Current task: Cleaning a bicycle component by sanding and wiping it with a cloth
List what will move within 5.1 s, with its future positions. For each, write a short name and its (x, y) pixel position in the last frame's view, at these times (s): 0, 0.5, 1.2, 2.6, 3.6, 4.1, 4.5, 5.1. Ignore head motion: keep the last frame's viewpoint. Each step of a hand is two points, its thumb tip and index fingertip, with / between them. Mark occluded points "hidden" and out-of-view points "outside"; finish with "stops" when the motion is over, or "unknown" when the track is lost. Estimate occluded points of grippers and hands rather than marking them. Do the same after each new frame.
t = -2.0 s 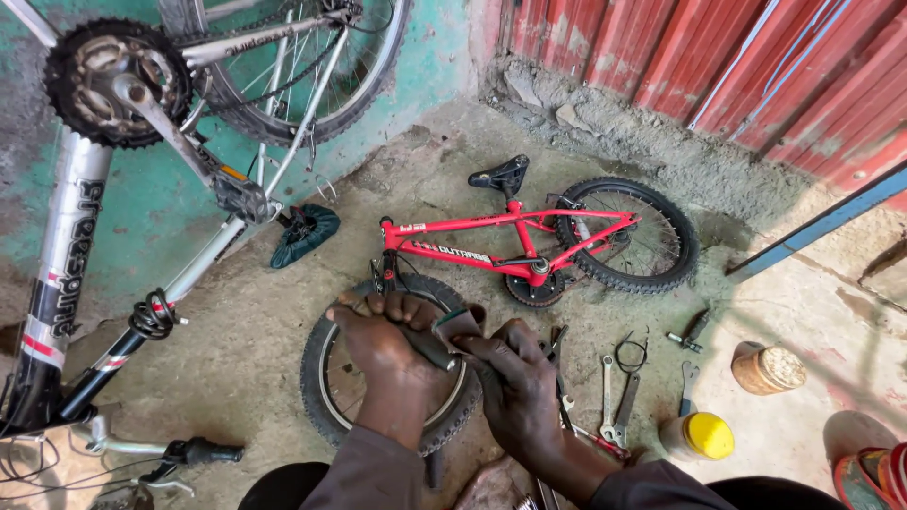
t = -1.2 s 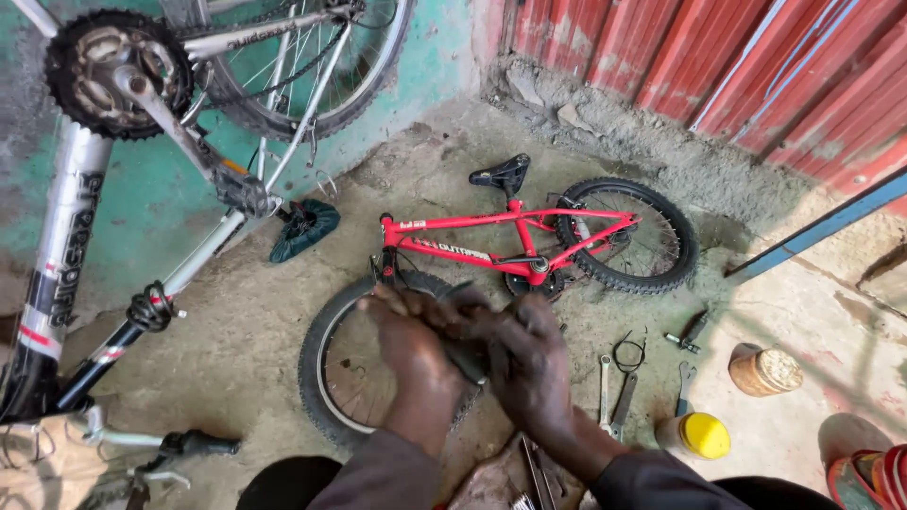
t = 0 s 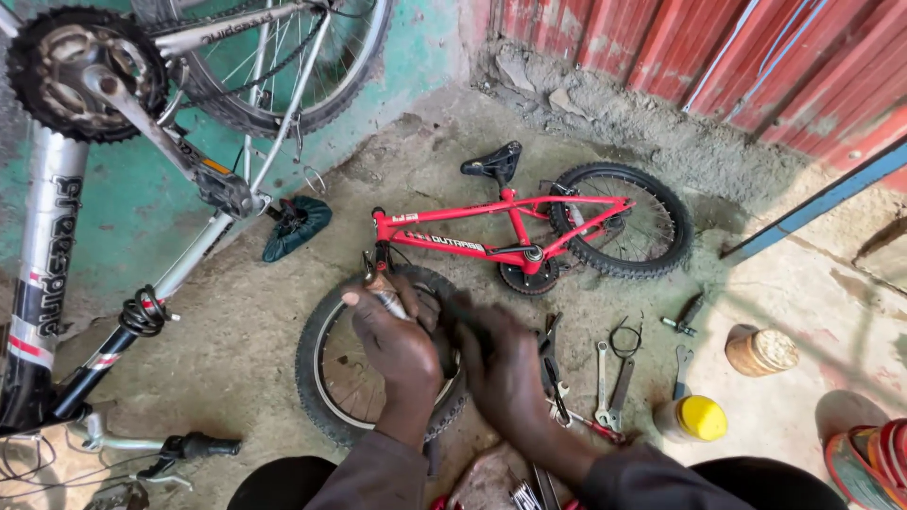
metal handlebar stem: (422, 330) (424, 344) (436, 350) (429, 346) (443, 339) (481, 339) (475, 329) (468, 303)
folded dark green sandpaper: (465, 315) (527, 282) (505, 314) (471, 321) (516, 285) (548, 272) (560, 253) (514, 291)
left hand: (345, 293)/(402, 302) (317, 285)/(383, 304) (332, 278)/(401, 311) (320, 297)/(387, 306) (402, 291)/(467, 351) (452, 308)/(482, 293) (471, 316)/(498, 331) (462, 305)/(486, 303)
right hand: (463, 327)/(450, 314) (524, 294)/(523, 291) (496, 329)/(492, 307) (476, 345)/(467, 316) (518, 297)/(506, 296) (525, 294)/(544, 278) (521, 291)/(559, 261) (514, 297)/(514, 287)

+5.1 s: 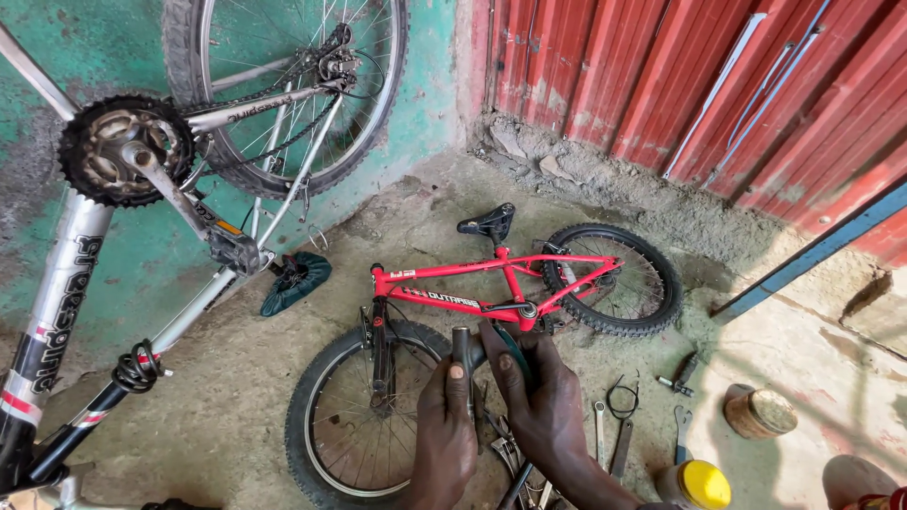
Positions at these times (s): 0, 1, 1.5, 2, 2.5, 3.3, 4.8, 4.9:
metal handlebar stem: (462, 361) (499, 383) (495, 374) (496, 384) (498, 402) (478, 386) (493, 414) (476, 396)
folded dark green sandpaper: (506, 350) (530, 325) (524, 337) (522, 346) (527, 341) (546, 335) (516, 362) (523, 366)
left hand: (456, 364)/(479, 362) (502, 395)/(498, 346) (496, 389)/(489, 343) (500, 398)/(492, 356) (508, 416)/(501, 371) (504, 393)/(487, 367) (508, 416)/(505, 392) (494, 398)/(483, 368)
right hand: (506, 356)/(506, 346) (528, 330)/(536, 338) (519, 349)/(519, 353) (521, 356)/(511, 353) (523, 347)/(517, 350) (541, 349)/(562, 316) (515, 369)/(525, 369) (513, 372)/(528, 374)

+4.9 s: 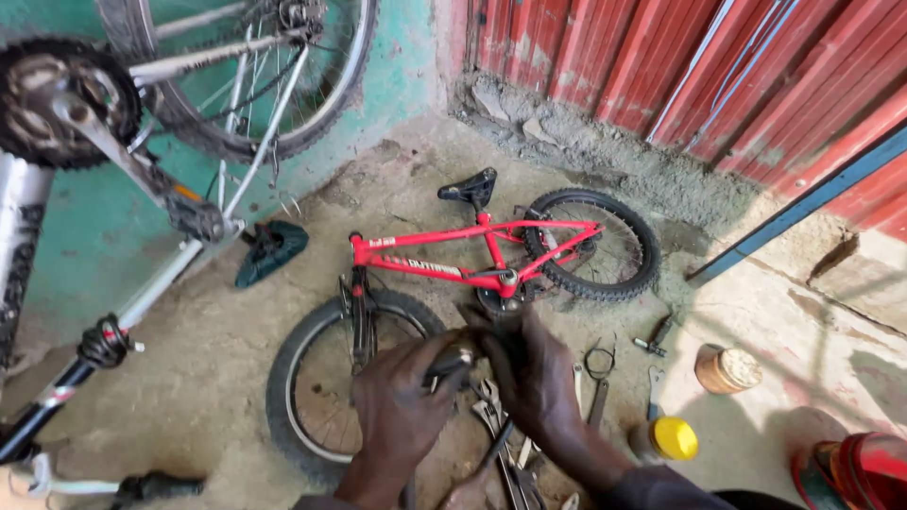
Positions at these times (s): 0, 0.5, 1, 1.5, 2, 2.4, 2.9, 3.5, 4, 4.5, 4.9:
metal handlebar stem: (448, 364) (439, 344) (452, 358) (464, 386) (381, 377) (392, 374) (378, 323) (451, 352) (430, 344) (416, 326) (430, 347)
folded dark green sandpaper: (496, 333) (518, 314) (490, 327) (476, 330) (475, 461) hidden hidden hidden hidden hidden hidden
pink-red cloth: hidden hidden hidden hidden outside outside outside (525, 395) (489, 376) (471, 397) (449, 429)
left hand: (466, 365)/(455, 336) (458, 348)/(431, 310) (460, 366)/(448, 346) (459, 382)/(464, 382) (385, 384)/(377, 391) (404, 384)/(391, 382) (382, 332)/(375, 334) (492, 386)/(469, 334) (450, 357)/(450, 335) (429, 337)/(420, 321) (440, 366)/(439, 346)
right hand: (486, 339)/(501, 341) (514, 330)/(522, 306) (492, 338)/(500, 348) (480, 341)/(487, 339) (468, 463)/(481, 443) outside (484, 485)/(461, 463) (547, 361)/(523, 326) (608, 249)/(598, 276) (509, 375)/(503, 362) (488, 429)/(484, 418)

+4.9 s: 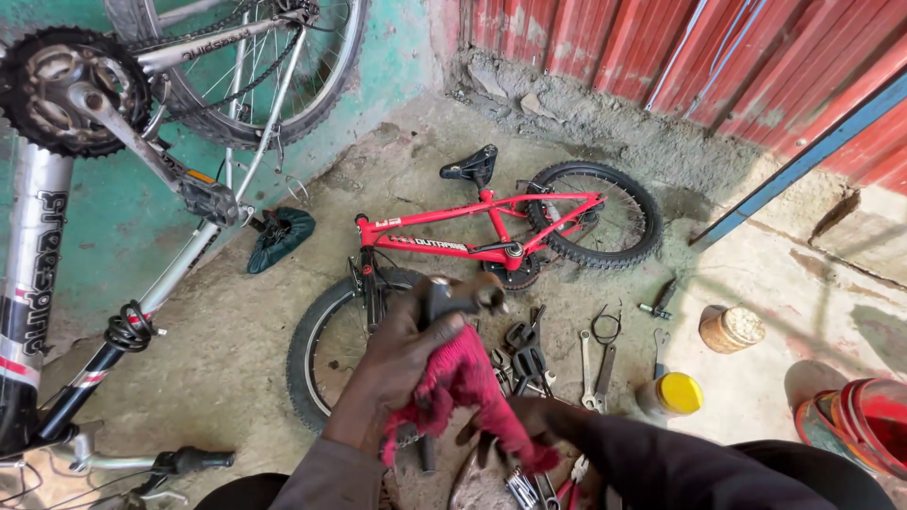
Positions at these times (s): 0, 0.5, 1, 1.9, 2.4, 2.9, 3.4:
metal handlebar stem: (445, 300) (406, 362) (386, 294) (429, 287) (414, 280) (439, 286) (503, 341)
pink-red cloth: (465, 385) (438, 394) (480, 303) (499, 336) (494, 329) (528, 323) (525, 323)
left hand: (456, 317)/(453, 300) (405, 390)/(423, 344) (404, 304)/(392, 293) (463, 291)/(442, 282) (442, 284)/(415, 268) (464, 291)/(455, 287) (509, 332)/(495, 320)
right hand: (501, 388)/(496, 379) (514, 322)/(484, 319) (516, 263)/(493, 247) (520, 283)/(519, 287) (553, 266)/(519, 272) (497, 326)/(484, 342) (506, 321)/(505, 337)

